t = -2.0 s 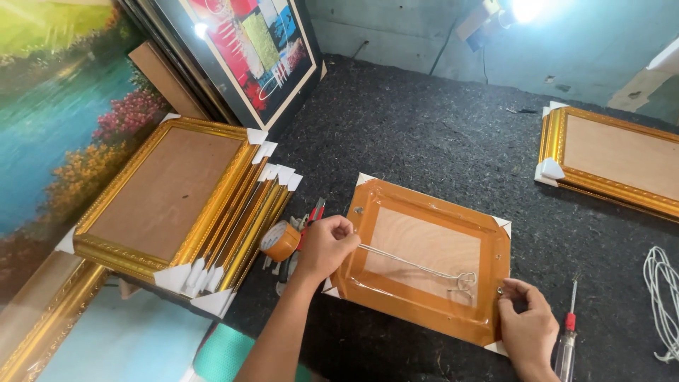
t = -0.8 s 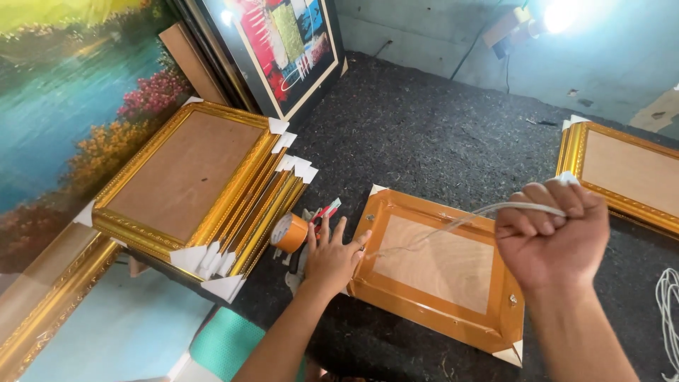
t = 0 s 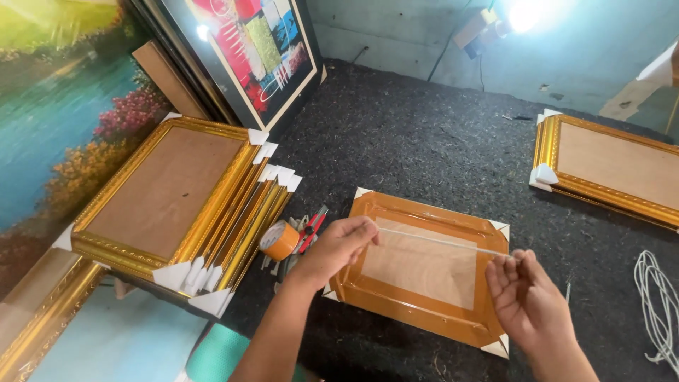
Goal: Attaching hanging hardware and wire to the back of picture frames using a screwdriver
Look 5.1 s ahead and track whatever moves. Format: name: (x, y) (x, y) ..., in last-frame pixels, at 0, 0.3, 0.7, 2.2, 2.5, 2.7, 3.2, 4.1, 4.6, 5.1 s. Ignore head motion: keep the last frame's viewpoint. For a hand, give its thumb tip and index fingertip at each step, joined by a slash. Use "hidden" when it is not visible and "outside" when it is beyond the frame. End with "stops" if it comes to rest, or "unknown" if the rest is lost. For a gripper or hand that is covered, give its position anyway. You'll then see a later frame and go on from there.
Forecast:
short white cord: (437, 241) (420, 269) (442, 265) hidden hidden hidden hidden hidden hidden hidden
screwdriver with clear and red handle: (568, 293) (568, 293) (568, 293) (568, 293) (568, 293) (568, 293) (568, 293) (553, 341) stops
left hand: (371, 223)/(377, 247) (371, 241)/(377, 261) (447, 259)/(461, 259) outside (624, 281)/(616, 268) (526, 314)/(517, 284) (508, 332)/(524, 302) (502, 328)/(501, 299) (494, 320)/(506, 298) (496, 319)/(506, 297)
right hand: (530, 253)/(519, 257) (483, 278)/(486, 263) (418, 295)/(434, 236) outside outside (624, 368)/(615, 349) (556, 353)/(560, 330) (545, 350)/(575, 330) (568, 361)/(548, 325) (570, 355)/(540, 319)

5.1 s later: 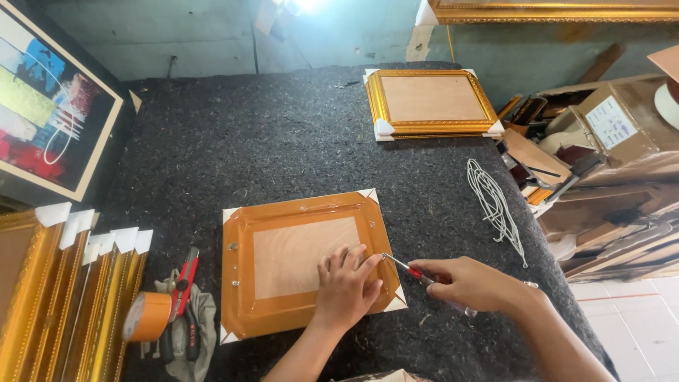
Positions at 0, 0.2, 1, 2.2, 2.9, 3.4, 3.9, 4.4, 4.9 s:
screwdriver with clear and red handle: (424, 278) (423, 276) (410, 227) (410, 231) (406, 230) (408, 232) (410, 232) (404, 233) (410, 231)
right hand: (431, 288)/(405, 266) (434, 289)/(408, 265) (412, 208)/(418, 205) (411, 200)/(427, 216) (399, 237)/(396, 184) (425, 235)/(413, 223) (405, 202)/(434, 219) (429, 226)/(419, 231) (413, 203)/(415, 205)

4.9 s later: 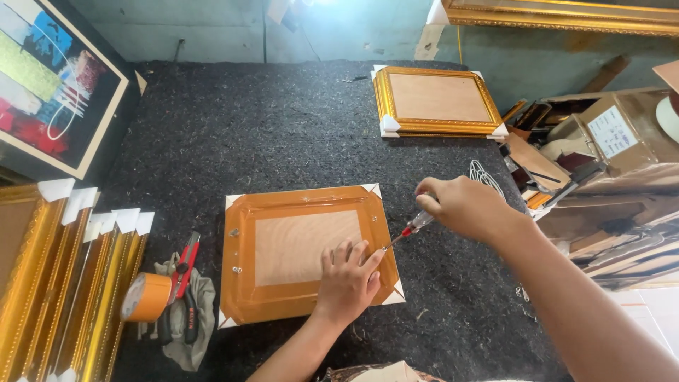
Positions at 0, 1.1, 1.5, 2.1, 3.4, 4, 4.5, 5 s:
screwdriver with clear and red handle: (414, 225) (413, 225) (415, 225) (413, 225) (425, 241) (426, 250) stops
small metal hanger: (384, 248) (384, 248) (384, 248) (384, 248) (384, 248) (377, 250) (366, 262) (372, 276)
left hand: (375, 273)/(380, 254) (375, 273)/(380, 253) (374, 272)/(380, 253) (375, 272)/(380, 251) (372, 271)/(380, 252) (368, 267)/(366, 248) (366, 265)/(366, 258) (370, 279)/(370, 278)
right hand: (420, 195)/(421, 199) (434, 224)/(412, 208) (406, 207)/(429, 181) (446, 217)/(414, 219) (423, 250)/(427, 238) (384, 256)/(378, 249) (371, 266)/(369, 257) (377, 276)/(377, 278)

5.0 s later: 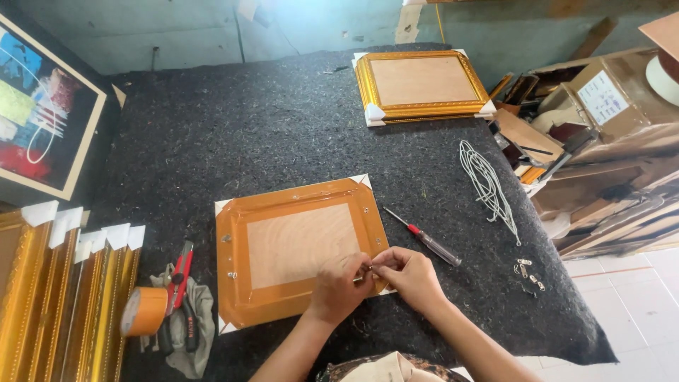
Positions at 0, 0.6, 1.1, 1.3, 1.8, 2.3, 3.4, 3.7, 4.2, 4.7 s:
small metal hanger: (368, 268) (391, 271) (486, 273) (507, 277) (520, 282) (477, 277) (379, 244) (384, 244) (381, 248) (380, 242)
left hand: (367, 271)/(366, 270) (405, 271)/(399, 273) (490, 279)/(490, 278) (509, 283)/(509, 281) (518, 287)/(518, 287) (477, 280)/(479, 283) (380, 246)/(379, 249) (385, 248)/(382, 254) (378, 254)/(381, 255) (375, 250)/(374, 249)
right hand: (374, 268)/(374, 269) (452, 272)/(445, 268) (561, 290)/(557, 282) (559, 296)/(551, 285) (549, 296)/(544, 291) (538, 286)/(530, 282) (386, 240)/(385, 250) (389, 240)/(388, 255) (382, 241)/(389, 263) (387, 235)/(396, 253)

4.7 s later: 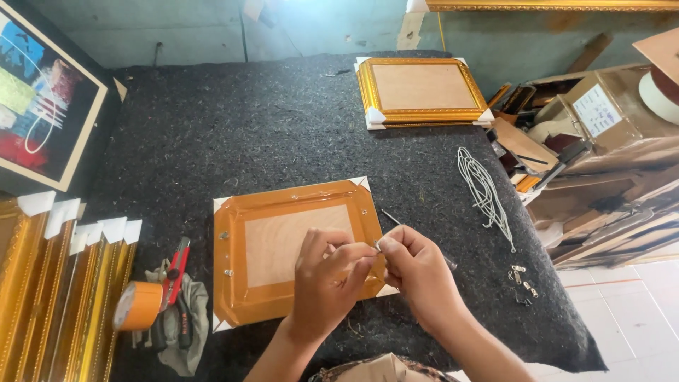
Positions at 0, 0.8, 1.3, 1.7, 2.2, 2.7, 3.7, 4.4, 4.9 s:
small metal hanger: (378, 247) (371, 254) (374, 254) (379, 256) (377, 255) (375, 254) (371, 249) (467, 269) (541, 282)
left hand: (372, 254)/(371, 254) (362, 251)/(361, 265) (366, 253)/(359, 268) (369, 258)/(361, 276) (364, 257)/(356, 272) (364, 258)/(357, 270) (362, 254)/(361, 262) (461, 268)/(457, 279) (536, 280)/(529, 289)
right hand: (384, 241)/(392, 258) (367, 256)/(367, 248) (372, 256)/(372, 253) (377, 254)/(378, 253) (373, 257)/(373, 252) (374, 258)/(376, 254) (401, 248)/(397, 243) (540, 285)/(534, 278) (539, 279)/(533, 273)

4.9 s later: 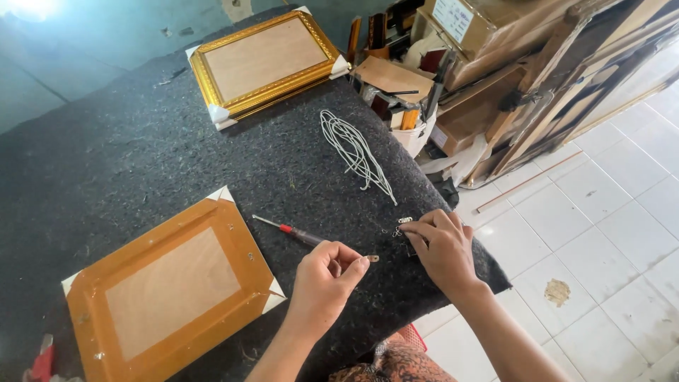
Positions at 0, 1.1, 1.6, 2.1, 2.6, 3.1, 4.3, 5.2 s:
screwdriver with clear and red handle: (296, 233) (296, 233) (296, 233) (296, 233) (296, 233) (310, 227) (202, 292) (173, 293)
small metal hanger: (372, 258) (409, 230) (417, 221) hidden hidden hidden hidden hidden
left hand: (366, 258)/(363, 271) (401, 234)/(401, 236) (407, 221)/(411, 216) (381, 229)/(385, 219) (225, 302)/(235, 308) (180, 336)/(151, 310) (122, 368)/(114, 348) (119, 369)/(112, 349)
right hand: (408, 235)/(402, 230) (430, 239)/(429, 223) (431, 236)/(429, 221) (411, 225)/(412, 210) (340, 244)/(335, 231) (291, 256)/(291, 230) (143, 338)/(137, 328) (87, 346)/(77, 316)

